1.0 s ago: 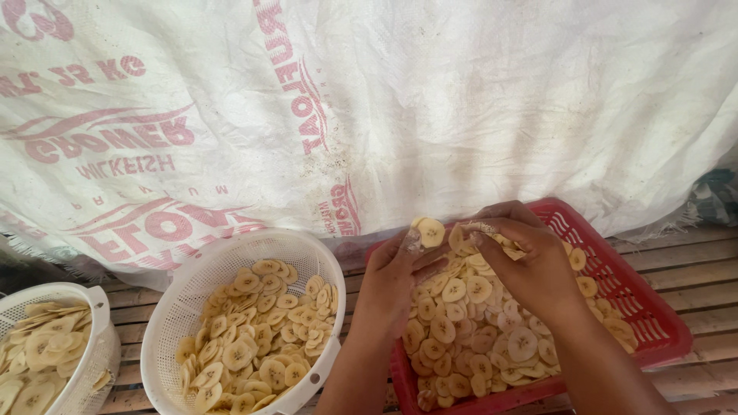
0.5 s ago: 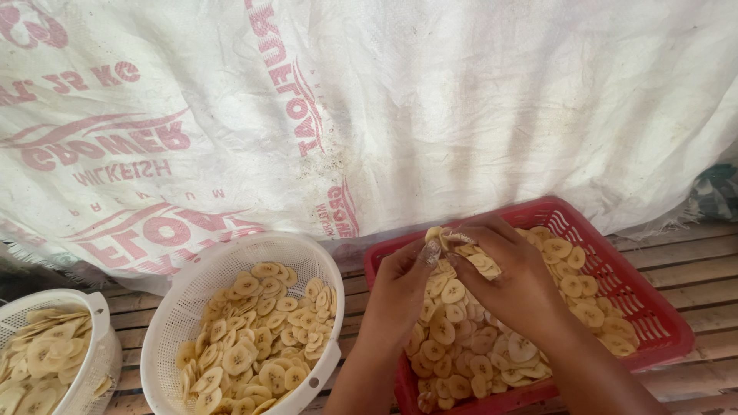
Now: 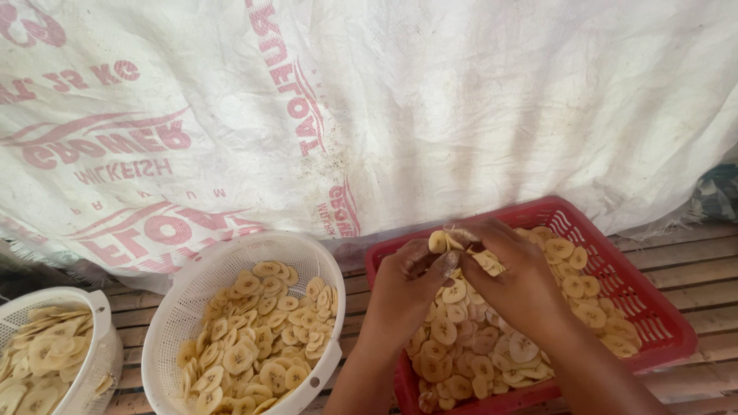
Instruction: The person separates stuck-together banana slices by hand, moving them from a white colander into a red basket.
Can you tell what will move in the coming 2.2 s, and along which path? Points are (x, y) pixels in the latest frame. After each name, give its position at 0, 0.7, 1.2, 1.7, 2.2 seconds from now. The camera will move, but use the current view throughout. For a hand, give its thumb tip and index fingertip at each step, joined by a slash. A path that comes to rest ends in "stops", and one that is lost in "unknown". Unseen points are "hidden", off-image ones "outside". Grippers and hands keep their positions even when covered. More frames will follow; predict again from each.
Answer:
handful of banana slices: (476, 255) (476, 264) (517, 234) stops
left hand: (448, 254)/(457, 246) (453, 274)/(458, 271) (410, 257)/(417, 236) (247, 287)/(250, 280) (251, 300)/(247, 295)
right hand: (459, 259)/(453, 228) (457, 271)/(449, 247) (487, 234)/(487, 220) (490, 228)/(483, 214) (486, 227)/(481, 214)

